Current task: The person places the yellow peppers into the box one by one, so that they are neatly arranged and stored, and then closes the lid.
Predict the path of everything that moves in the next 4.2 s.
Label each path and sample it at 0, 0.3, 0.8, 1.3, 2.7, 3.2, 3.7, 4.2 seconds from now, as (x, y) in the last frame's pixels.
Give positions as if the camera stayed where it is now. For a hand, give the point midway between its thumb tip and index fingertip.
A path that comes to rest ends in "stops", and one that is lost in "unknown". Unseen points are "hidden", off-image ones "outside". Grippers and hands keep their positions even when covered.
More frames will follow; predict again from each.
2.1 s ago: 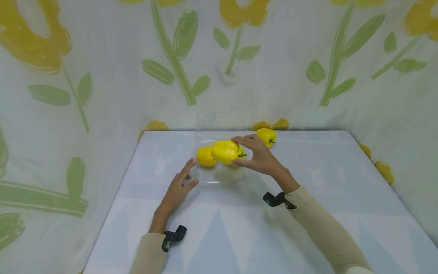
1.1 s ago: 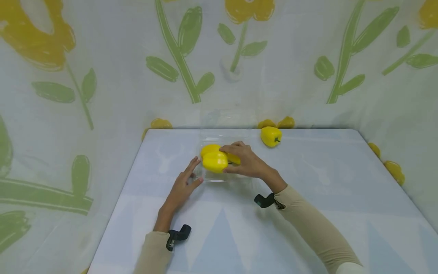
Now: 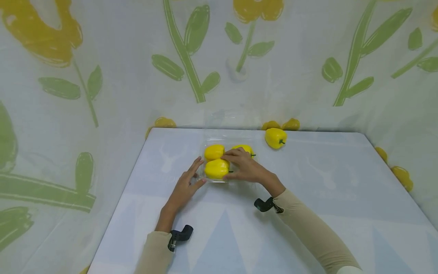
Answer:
right hand: (220, 169) (221, 169) (239, 154) (263, 142) (279, 137) (280, 137) (283, 139) (285, 143)

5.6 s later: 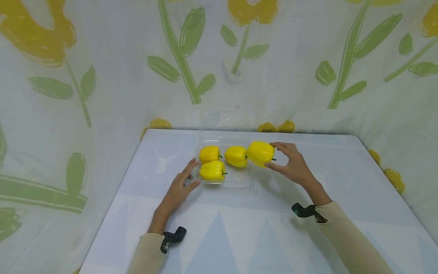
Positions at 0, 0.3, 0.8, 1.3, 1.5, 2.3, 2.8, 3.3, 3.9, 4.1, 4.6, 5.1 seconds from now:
yellow bell pepper: (261, 153) (255, 156) (247, 161) (241, 165) (240, 167) (239, 169) stops
right hand: (267, 155) (261, 158) (253, 162) (248, 166) (247, 167) (246, 168) (245, 167) (245, 170) (245, 170) (245, 168) (256, 153) (255, 147)

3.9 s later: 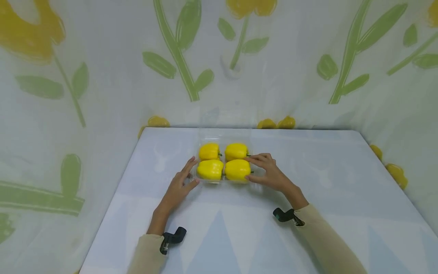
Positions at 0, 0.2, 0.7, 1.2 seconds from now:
right hand: (245, 168) (245, 167) (257, 151) (256, 144)

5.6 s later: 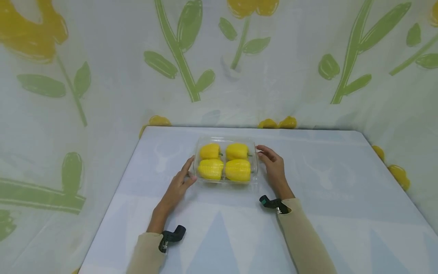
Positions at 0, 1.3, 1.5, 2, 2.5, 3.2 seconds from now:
left hand: (193, 167) (193, 167) (193, 168) (193, 167) (192, 175) (193, 178)
right hand: (258, 149) (257, 178) (255, 181) (255, 183) (255, 182) (256, 172)

